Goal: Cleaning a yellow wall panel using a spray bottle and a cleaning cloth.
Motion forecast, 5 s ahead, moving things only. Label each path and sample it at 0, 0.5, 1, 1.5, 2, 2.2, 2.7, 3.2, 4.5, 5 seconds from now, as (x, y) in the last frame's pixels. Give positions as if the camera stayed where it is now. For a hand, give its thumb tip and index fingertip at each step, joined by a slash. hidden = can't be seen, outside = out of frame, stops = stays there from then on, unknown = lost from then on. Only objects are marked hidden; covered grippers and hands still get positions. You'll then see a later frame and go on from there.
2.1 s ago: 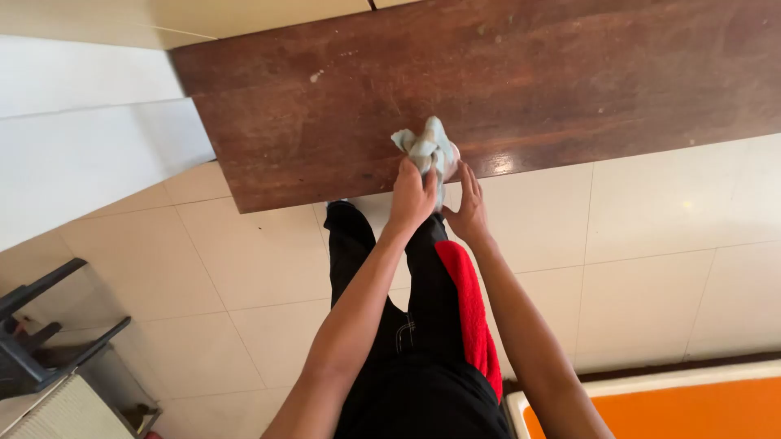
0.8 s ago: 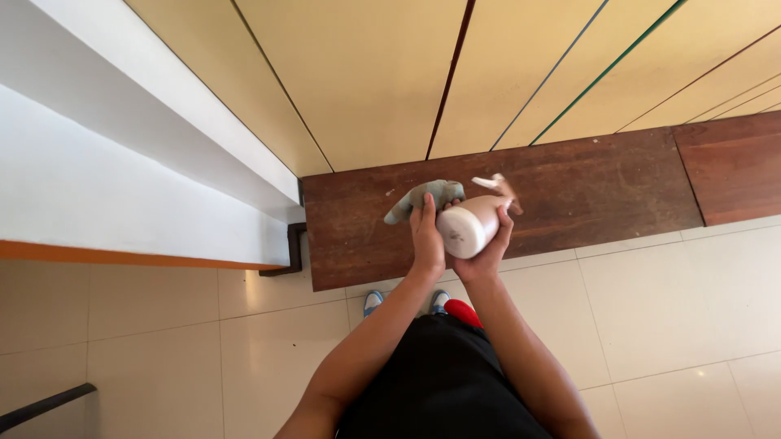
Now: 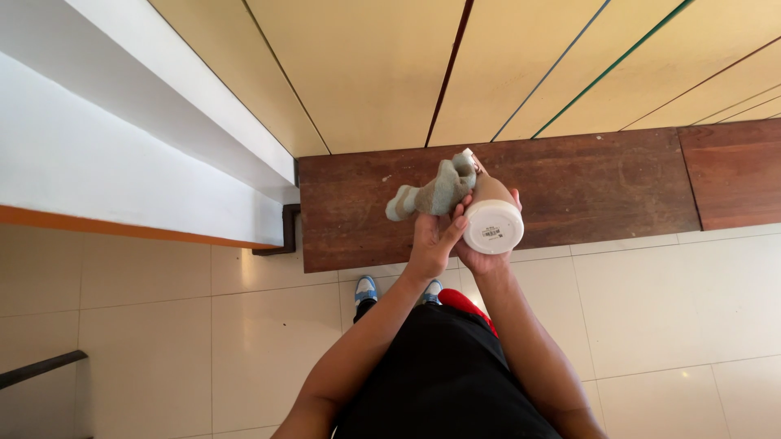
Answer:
gray-green striped cleaning cloth: (437, 191) (419, 196) (415, 220) (415, 218) (409, 213) (409, 213) (401, 212) (391, 208) (394, 207) (402, 210)
pink spray bottle: (491, 206) (480, 210) (482, 225) (491, 231) (493, 228) (487, 226) (467, 216) (439, 203) (470, 187) (467, 197)
white bottle base cap: (492, 228) (480, 252) (478, 272) (487, 278) (487, 281) (479, 280) (454, 272) (426, 254) (434, 227) (432, 239)
left hand: (470, 219)/(464, 190) (461, 255)/(451, 212) (449, 265)/(452, 235) (455, 278)/(441, 231) (444, 275)/(439, 243) (449, 272)/(442, 228) (449, 284)/(430, 231) (435, 266)/(421, 219) (435, 236)/(417, 204) (421, 227)/(419, 201)
right hand: (525, 187)/(475, 188) (507, 191)/(456, 192) (503, 209)/(452, 206) (524, 220)/(479, 217) (516, 216)/(471, 212) (515, 214)/(469, 209) (491, 195)/(437, 186) (468, 192)/(412, 182) (476, 201)/(462, 162) (472, 214)/(457, 172)

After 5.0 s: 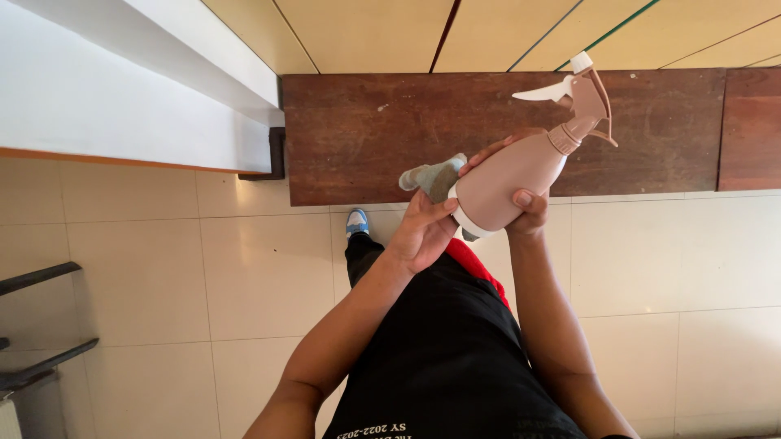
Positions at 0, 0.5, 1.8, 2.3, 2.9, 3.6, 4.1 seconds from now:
pink spray bottle: (515, 177) (514, 177) (530, 165) (528, 169) (527, 172) (511, 182) (502, 182)
left hand: (455, 203)/(454, 170) (455, 200)/(455, 169) (437, 198)/(425, 201) (437, 201)/(422, 206) (438, 199)/(436, 188) (441, 199)/(438, 190) (435, 187)/(444, 173)
right hand: (519, 200)/(508, 144) (525, 200)/(511, 144) (572, 157)/(522, 134) (571, 162)/(522, 136) (572, 165)/(523, 138) (521, 203)/(514, 146) (498, 210)/(506, 145)

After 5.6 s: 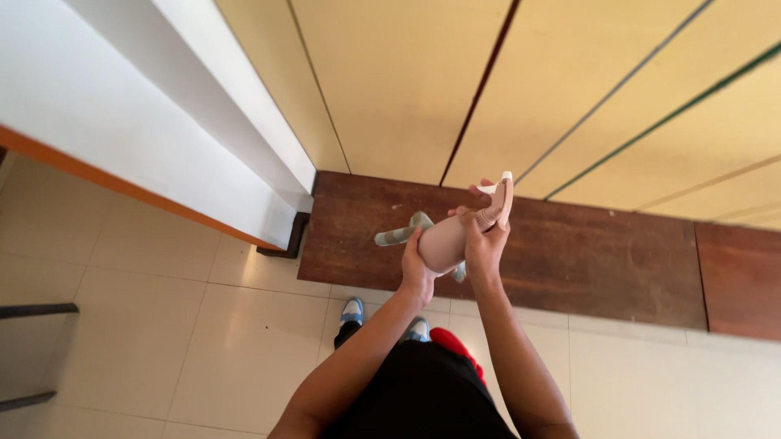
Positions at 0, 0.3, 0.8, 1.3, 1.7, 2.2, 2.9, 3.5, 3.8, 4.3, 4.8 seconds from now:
gray-green striped cleaning cloth: (410, 229) (459, 263) (316, 164) (282, 137) (321, 152) (363, 158) (373, 164) (349, 184) (358, 162) (370, 187) (354, 175)
pink spray bottle: (454, 237) (442, 227) (358, 202) (288, 228) (321, 244) (381, 247) (394, 255) (389, 229) (390, 229) (385, 246) (379, 227)
white bottle base cap: (430, 268) (424, 259) (334, 228) (262, 262) (294, 276) (361, 282) (379, 288) (375, 253) (383, 260) (373, 272) (373, 262)
left hand: (423, 222)/(433, 231) (416, 207)/(433, 216) (334, 175)/(321, 207) (297, 161)/(297, 169) (334, 183)/(334, 182) (383, 184)/(376, 185) (392, 177)/(385, 183) (345, 165)/(340, 201) (380, 174)/(364, 195) (392, 186)/(383, 196) (380, 168)/(370, 179)
right hand: (462, 210)/(489, 178) (441, 198)/(445, 156) (365, 178)/(370, 139) (287, 213)/(281, 203) (326, 224)/(316, 208) (374, 224)/(371, 227) (391, 233)/(386, 204) (395, 201)/(401, 178) (382, 220)/(375, 193) (373, 230)/(376, 221) (368, 216)/(368, 203)

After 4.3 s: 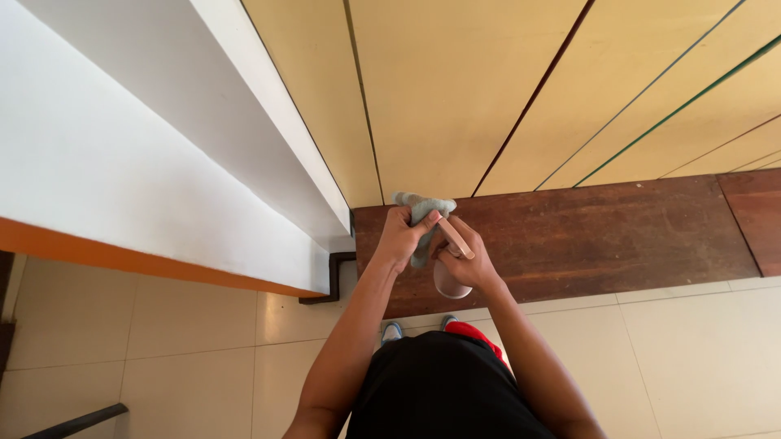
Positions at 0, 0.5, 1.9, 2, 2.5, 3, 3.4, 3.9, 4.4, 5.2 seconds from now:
gray-green striped cleaning cloth: (423, 216) (406, 209) (356, 198) (346, 195) (348, 219) (338, 231) (358, 281) (424, 249) (525, 242) (610, 130)
pink spray bottle: (453, 266) (441, 250) (434, 154) (425, 155) (420, 180) (412, 235) (413, 267) (476, 256) (550, 234) (634, 124)
white bottle base cap: (450, 294) (446, 284) (414, 191) (406, 195) (405, 217) (407, 267) (409, 295) (469, 278) (519, 241) (623, 165)
left hand: (444, 210)/(438, 221) (429, 196)/(421, 209) (357, 179)/(358, 178) (350, 177)/(352, 177) (358, 200)/(356, 204) (337, 225)/(337, 222) (355, 263)/(356, 260) (427, 241)/(422, 228) (520, 234)/(522, 229) (608, 109)/(613, 125)
right hand: (437, 255)/(438, 245) (428, 243)/(425, 231) (435, 128)/(439, 87) (430, 131)/(431, 83) (422, 150)/(425, 127) (406, 217)/(409, 189) (415, 250)/(417, 241) (477, 238)/(484, 219) (545, 224)/(548, 219) (629, 106)/(633, 98)

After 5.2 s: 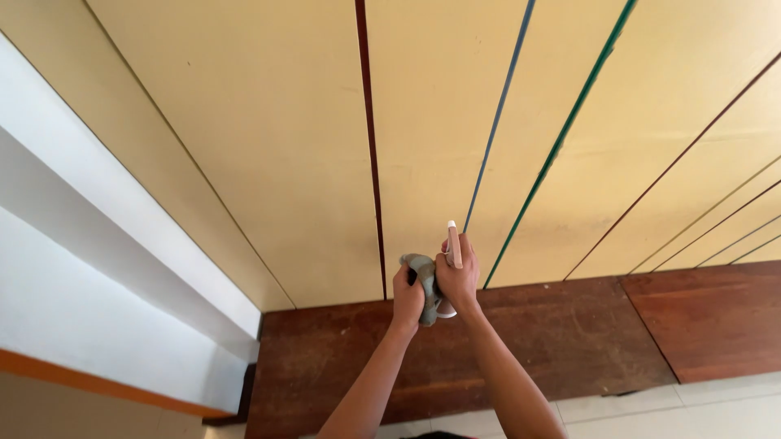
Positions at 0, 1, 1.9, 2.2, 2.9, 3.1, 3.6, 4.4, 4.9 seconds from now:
gray-green striped cleaning cloth: (423, 280) (528, 226) (568, 329) (553, 362) (573, 379) (566, 372) (562, 347) (526, 342) (441, 336)
pink spray bottle: (450, 274) (595, 247) (652, 326) (613, 343) (603, 341) (595, 325) (568, 315) (565, 332) (565, 332)
white bottle base cap: (445, 313) hidden (593, 364) (582, 395) hidden hidden hidden hidden hidden
left hand: (420, 262)/(425, 275) (531, 218)/(536, 224) (568, 318)/(574, 322) (553, 353)/(556, 347) (574, 380)/(568, 367) (565, 368)/(558, 359) (561, 338)/(558, 346) (527, 348)/(524, 344) (423, 346)/(425, 347)
right hand: (443, 258)/(445, 251) (555, 211)/(566, 174) (585, 311)/(582, 284) (567, 339)/(570, 334) (581, 358)/(583, 353) (570, 343)/(574, 329) (553, 341)/(563, 326) (541, 363)/(533, 373) (446, 334)/(449, 324)

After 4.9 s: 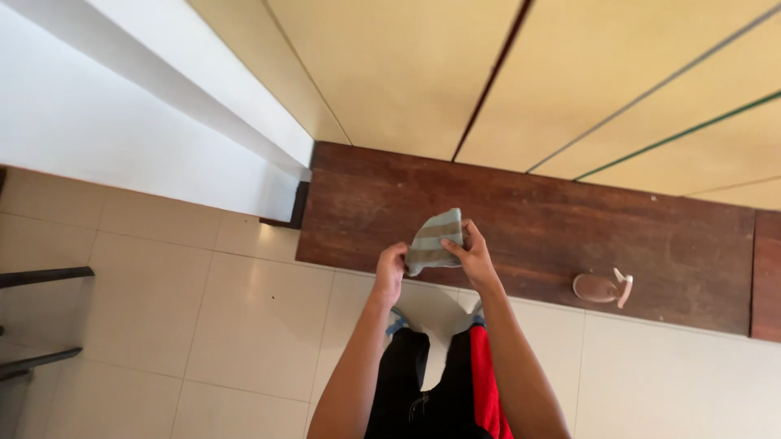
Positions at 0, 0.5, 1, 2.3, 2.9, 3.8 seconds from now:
gray-green striped cleaning cloth: (434, 241) (331, 187) (228, 42) hidden hidden outside
left hand: (408, 247)/(411, 248) (318, 190)/(324, 167) (196, 61)/(182, 39) unknown
right hand: (441, 242)/(450, 229) (331, 183)/(328, 139) (266, 48)/(259, 31) unknown

